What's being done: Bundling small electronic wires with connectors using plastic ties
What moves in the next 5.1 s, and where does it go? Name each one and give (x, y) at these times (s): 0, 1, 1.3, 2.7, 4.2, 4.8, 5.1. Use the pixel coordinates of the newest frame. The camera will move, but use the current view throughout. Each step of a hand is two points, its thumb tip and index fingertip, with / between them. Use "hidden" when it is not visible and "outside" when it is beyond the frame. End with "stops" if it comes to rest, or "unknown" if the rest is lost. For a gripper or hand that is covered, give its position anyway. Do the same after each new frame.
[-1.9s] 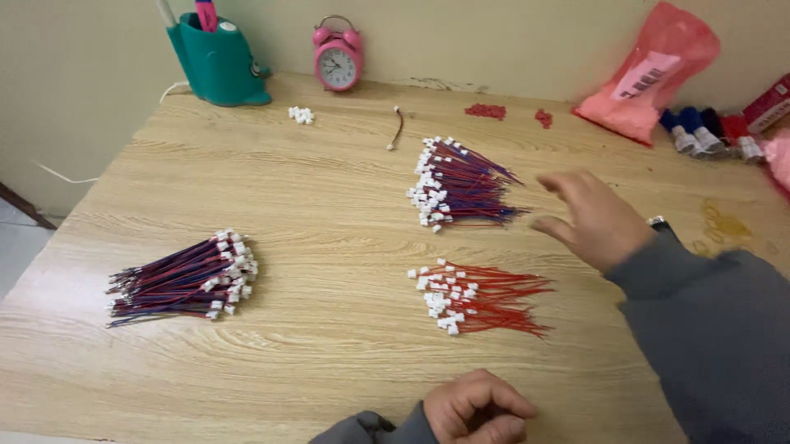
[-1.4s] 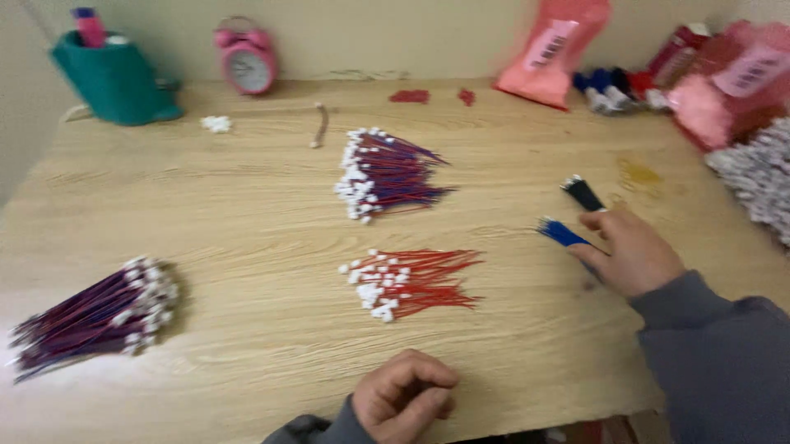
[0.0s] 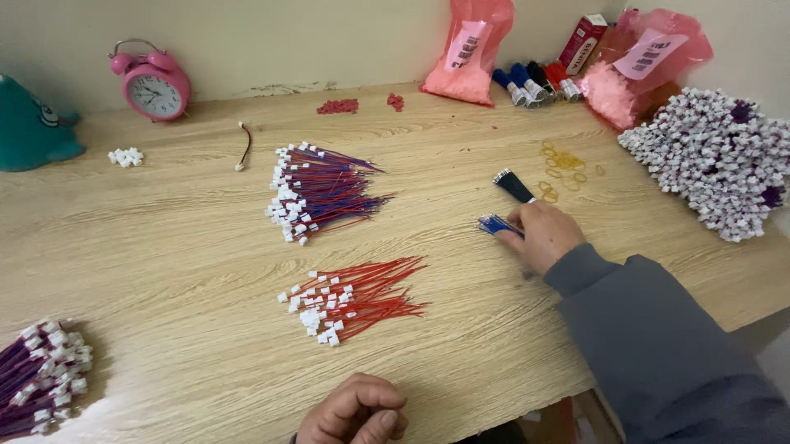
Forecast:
bundle of blue wires: (501, 227) (518, 204) (523, 206) (510, 235) (380, 307) (395, 329) (406, 338)
pile of red wires with white connectors: (349, 300) (349, 300) (349, 300) (349, 300) (342, 352) (344, 403) outside
left hand: (396, 416)/(400, 401) (393, 414)/(399, 401) (395, 413)/(399, 400) (389, 404)/(395, 395) (300, 311)/(297, 284) (315, 312)/(317, 299) (317, 317)/(324, 305)
right hand: (499, 235)/(513, 224) (515, 216)/(525, 209) (523, 217)/(527, 215) (507, 212)/(504, 213) (372, 349)/(366, 300) (380, 349)/(380, 328) (395, 360)/(394, 338)

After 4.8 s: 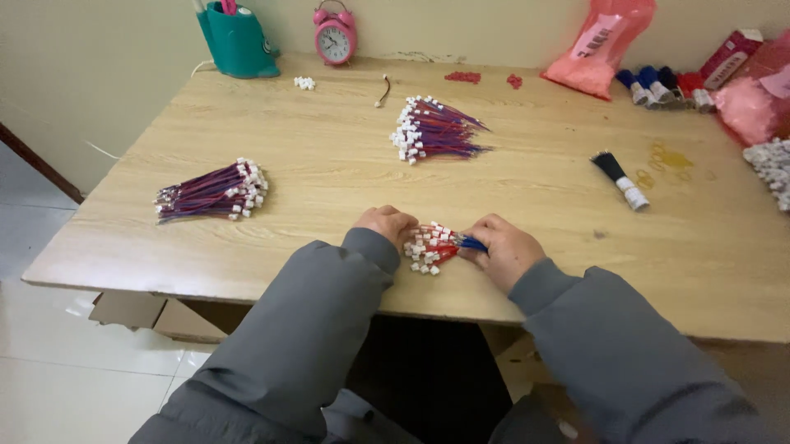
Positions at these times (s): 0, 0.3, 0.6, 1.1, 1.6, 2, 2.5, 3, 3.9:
bundle of blue wires: (473, 244) (480, 253) (512, 258) (527, 337) (515, 346) (520, 344) (523, 349) (520, 347) (518, 344)
pile of red wires with white connectors: (433, 248) (440, 272) (474, 341) stops
red wire with white connector: hidden hidden (435, 225) (472, 314) (470, 329) stops
left hand: (411, 229)/(415, 221) (411, 234)/(419, 227) (407, 241)/(415, 232) (446, 316)/(456, 298) (469, 331)/(469, 314) (462, 323)/(465, 311) (461, 328)/(467, 312) (464, 329)/(468, 317) (458, 323)/(464, 312)
right hand: (458, 252)/(462, 240) (468, 263)/(471, 250) (489, 265)/(500, 247) (487, 337)/(492, 336) (474, 347)/(482, 340) (489, 336)/(490, 346) (486, 340)/(492, 337) stops

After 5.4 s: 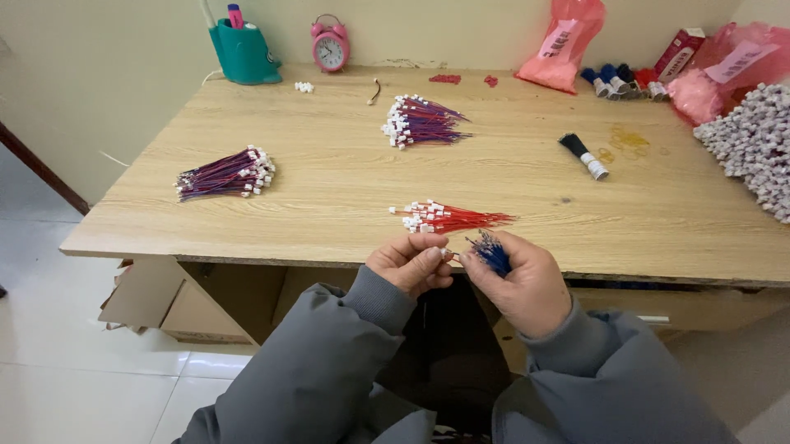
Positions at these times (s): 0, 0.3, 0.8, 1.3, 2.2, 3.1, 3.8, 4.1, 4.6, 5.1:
bundle of blue wires: (492, 255) (490, 258) (490, 260) (487, 263) (524, 226) (505, 243) (469, 269) (472, 263) (474, 260) (464, 265)
red wire with white connector: (449, 255) (450, 256) (450, 255) (454, 256) (385, 188) stops
red wire with white connector: hidden hidden hidden hidden hidden hidden (525, 202) (499, 169) (507, 190) (484, 209)
left hand: (437, 253)/(442, 243) (435, 254)/(441, 243) (434, 253)/(441, 244) (438, 255)/(443, 246) (352, 184)/(350, 178) (393, 211)/(393, 206) (483, 205)/(485, 195) (453, 192)/(455, 185) (463, 207)/(464, 199) (477, 210)/(477, 202)
right hand: (464, 257)/(468, 251) (463, 260)/(468, 251) (459, 263)/(465, 261) (461, 267)/(467, 264) (503, 217)/(503, 224) (486, 239)/(479, 245) (455, 276)/(451, 272) (455, 266)/(455, 268) (454, 264)/(455, 263) (458, 272)/(459, 262)

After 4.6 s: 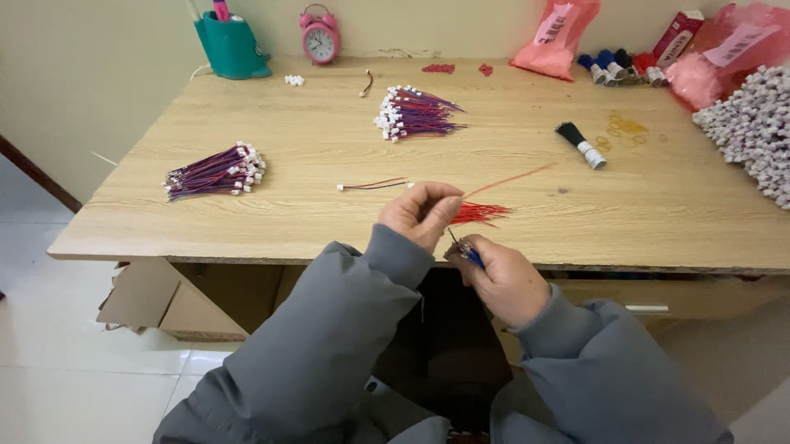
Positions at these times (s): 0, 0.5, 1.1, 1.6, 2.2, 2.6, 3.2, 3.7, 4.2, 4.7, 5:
bundle of blue wires: (470, 254) (461, 258) (492, 248) (488, 254) (485, 250) (485, 250) (485, 251) (484, 250) (483, 251) (480, 254) (476, 251)
red wire with white connector: (504, 181) (480, 202) (451, 221) (455, 240) (448, 245) stops
left hand: (458, 200)/(459, 191) (472, 202)/(473, 194) (437, 223)/(431, 215) (444, 232)/(442, 222) (434, 240)/(439, 230) (436, 241)/(443, 230) (438, 243)/(443, 231) (438, 242)/(443, 231) (434, 242)/(440, 234) (441, 246)/(446, 235) (444, 246)/(447, 236)
right hand: (450, 258)/(451, 257) (455, 266)/(456, 256) (471, 239)/(464, 242) (462, 249)/(458, 256) (459, 244)/(459, 239) (463, 247)/(462, 243) (463, 245)/(470, 249) (462, 242)/(471, 249) (460, 241)/(466, 246) (460, 247)/(470, 253) (456, 247)/(463, 249)

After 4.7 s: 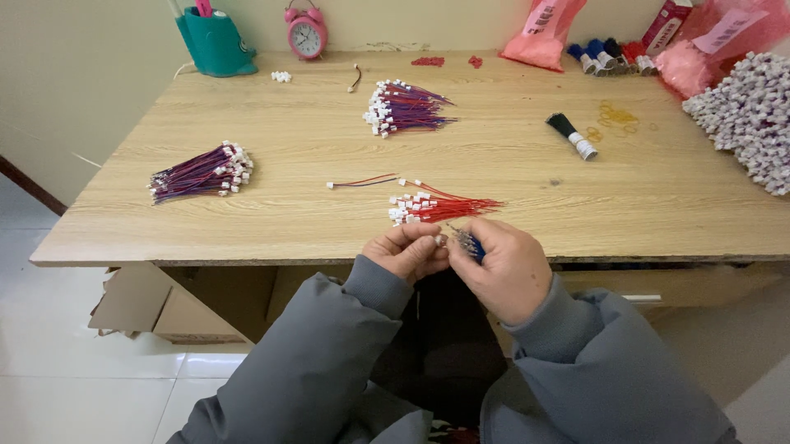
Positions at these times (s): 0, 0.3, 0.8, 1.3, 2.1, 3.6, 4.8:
bundle of blue wires: (470, 247) (467, 244) (519, 216) (510, 222) (493, 234) (472, 242) (471, 243)
red wire with white connector: (442, 241) (442, 242) (360, 163) (361, 168) (364, 178) stops
red wire with white connector: hidden hidden hidden hidden (429, 216) (428, 244) (435, 246)
left hand: (432, 240)/(437, 229) (435, 239)/(438, 229) (332, 159)/(326, 152) (404, 185)/(405, 167) (418, 217)/(417, 205) (434, 241)/(431, 220) (433, 245)/(429, 228)
right hand: (449, 241)/(460, 246) (446, 240)/(453, 242) (500, 205)/(500, 224) (493, 211)/(493, 221) (470, 227)/(468, 229) (452, 238)/(454, 233) (453, 242)/(456, 242)

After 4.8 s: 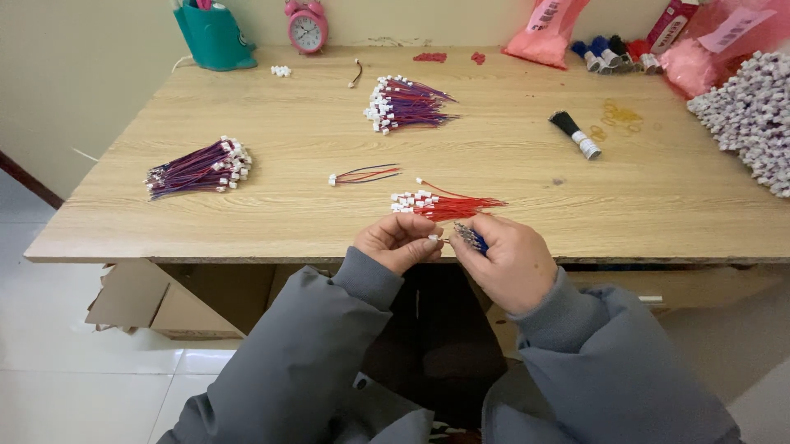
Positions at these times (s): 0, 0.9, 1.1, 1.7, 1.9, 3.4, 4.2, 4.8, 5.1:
bundle of blue wires: (473, 239) (468, 244) (471, 242) (528, 220) (524, 219) (474, 246) (478, 244) (469, 245) (471, 245)
red wire with white connector: (441, 239) (450, 242) (442, 239) (359, 164) (346, 168) stops
red wire with white connector: (444, 191) (444, 191) (444, 191) (444, 191) (444, 191) (449, 234) (446, 233) (436, 243) (436, 244)
left hand: (434, 241)/(430, 223) (446, 246)/(442, 229) (439, 240)/(435, 223) (331, 169)/(329, 155) (393, 174)/(398, 160) (437, 244)/(438, 240) (433, 240)/(438, 240) (425, 236)/(432, 227) (422, 236)/(429, 230)
right hand: (455, 238)/(458, 237) (448, 241)/(455, 245) (451, 238)/(456, 240) (507, 207)/(510, 218) (506, 218)/(506, 222) (450, 244)/(450, 249) (448, 245)/(449, 240) stops

